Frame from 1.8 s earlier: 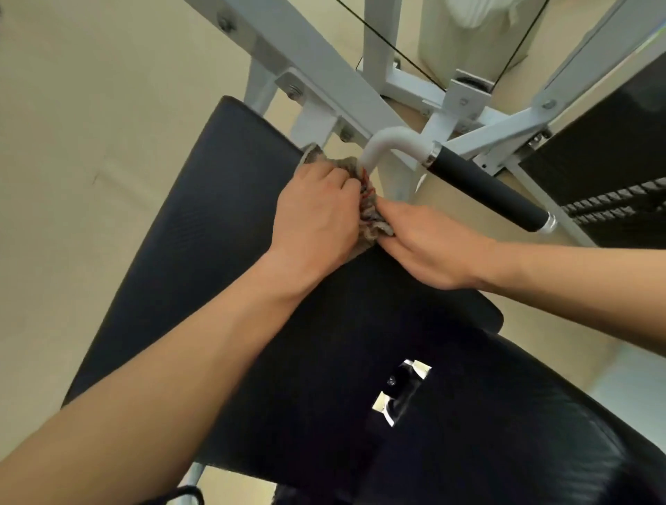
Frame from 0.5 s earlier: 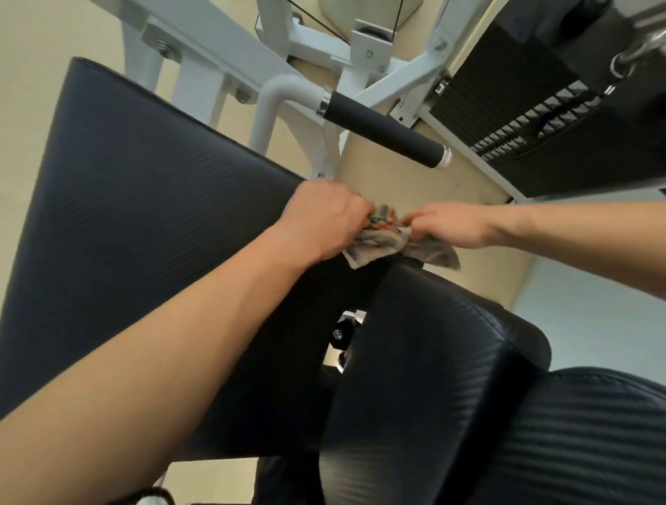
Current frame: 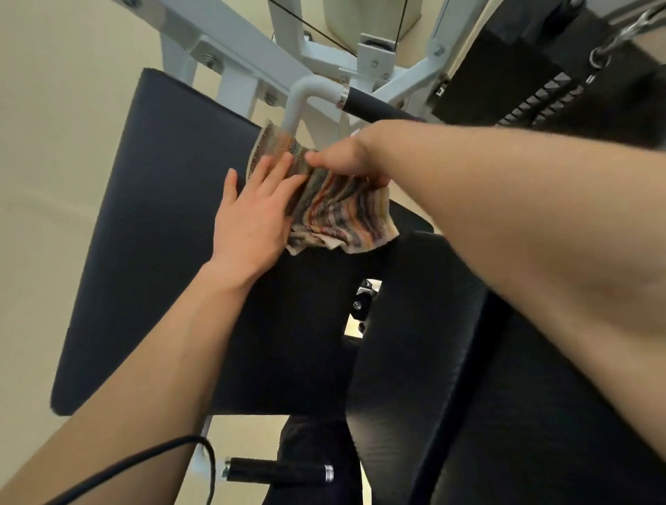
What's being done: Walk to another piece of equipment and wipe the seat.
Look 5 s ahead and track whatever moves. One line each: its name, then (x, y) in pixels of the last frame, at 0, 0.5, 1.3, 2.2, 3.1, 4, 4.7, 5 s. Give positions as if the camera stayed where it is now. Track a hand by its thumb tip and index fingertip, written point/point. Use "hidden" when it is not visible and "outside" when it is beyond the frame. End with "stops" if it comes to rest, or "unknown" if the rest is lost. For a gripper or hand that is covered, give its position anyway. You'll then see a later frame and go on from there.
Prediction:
striped rag: (328, 206) (284, 266) (264, 366) (333, 387) (344, 388) (312, 393) (266, 384) (214, 385)
left hand: (286, 214)/(300, 169) (234, 291)/(247, 270) (252, 373)/(234, 334) (319, 422)/(323, 381) (321, 416)/(339, 390) (268, 424)/(297, 399) (232, 412)/(254, 391) (174, 403)/(193, 399)
right hand: (305, 154)/(331, 165) (282, 294)/(318, 261) (263, 385)/(301, 358) (367, 397)/(365, 376) (376, 388)/(367, 374) (340, 404)/(341, 387) (306, 400)/(309, 391) (259, 399)/(282, 401)

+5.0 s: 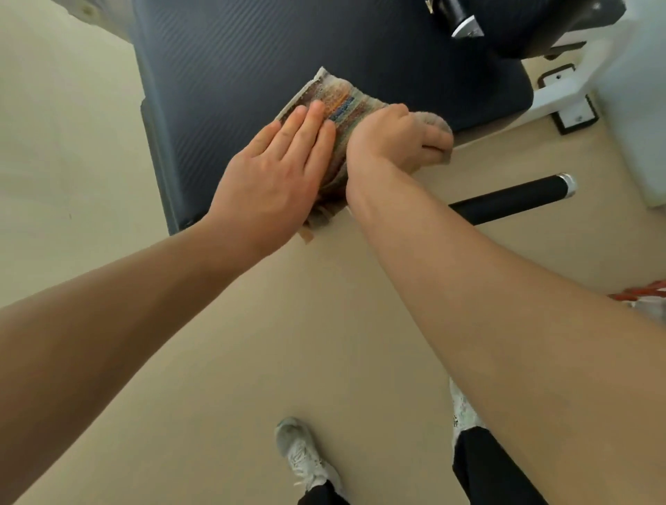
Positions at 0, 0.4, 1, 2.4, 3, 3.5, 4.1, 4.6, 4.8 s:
striped rag: (341, 130) (231, 177) (259, 179) (198, 189) (147, 201) (198, 152) (184, 108) outside (182, 9)
left hand: (312, 181)/(327, 116) (216, 227)/(206, 169) (216, 176)/(249, 140) (230, 231)/(165, 187) (165, 234)/(171, 199) (141, 113)/(152, 99) (133, 62)/(148, 53) outside outside
right hand: (401, 123)/(429, 146) (252, 174)/(328, 181) (306, 156)/(350, 170) (232, 222)/(184, 163) (153, 227)/(133, 171) (132, 109)/(127, 67) (109, 66)/(118, 22) outside outside

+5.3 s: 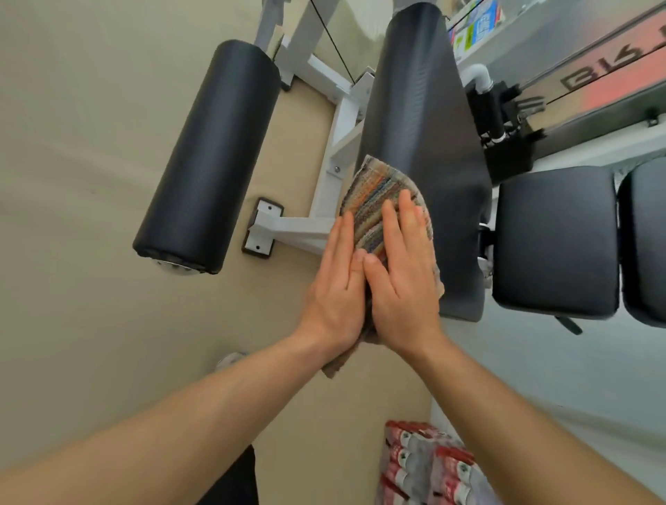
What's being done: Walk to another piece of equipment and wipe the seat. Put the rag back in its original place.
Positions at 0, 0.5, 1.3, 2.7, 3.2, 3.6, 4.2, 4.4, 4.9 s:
striped rag: (371, 239) (384, 185) (381, 183) hidden hidden hidden hidden hidden hidden
left hand: (360, 246)/(350, 209) (384, 117)/(379, 101) (383, 131)/(375, 108) unknown
right hand: (370, 246)/(390, 197) (384, 115)/(399, 79) (380, 128)/(401, 85) outside unknown

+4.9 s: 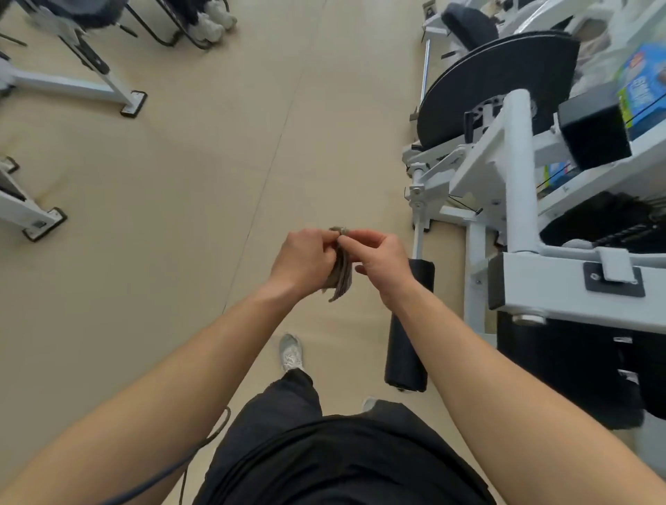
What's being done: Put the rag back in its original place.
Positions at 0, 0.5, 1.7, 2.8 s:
striped rag: (341, 266) (301, 129) outside outside
left hand: (329, 246)/(349, 245) (289, 133)/(276, 96) outside outside
right hand: (341, 242)/(342, 238) (318, 109)/(318, 104) outside outside

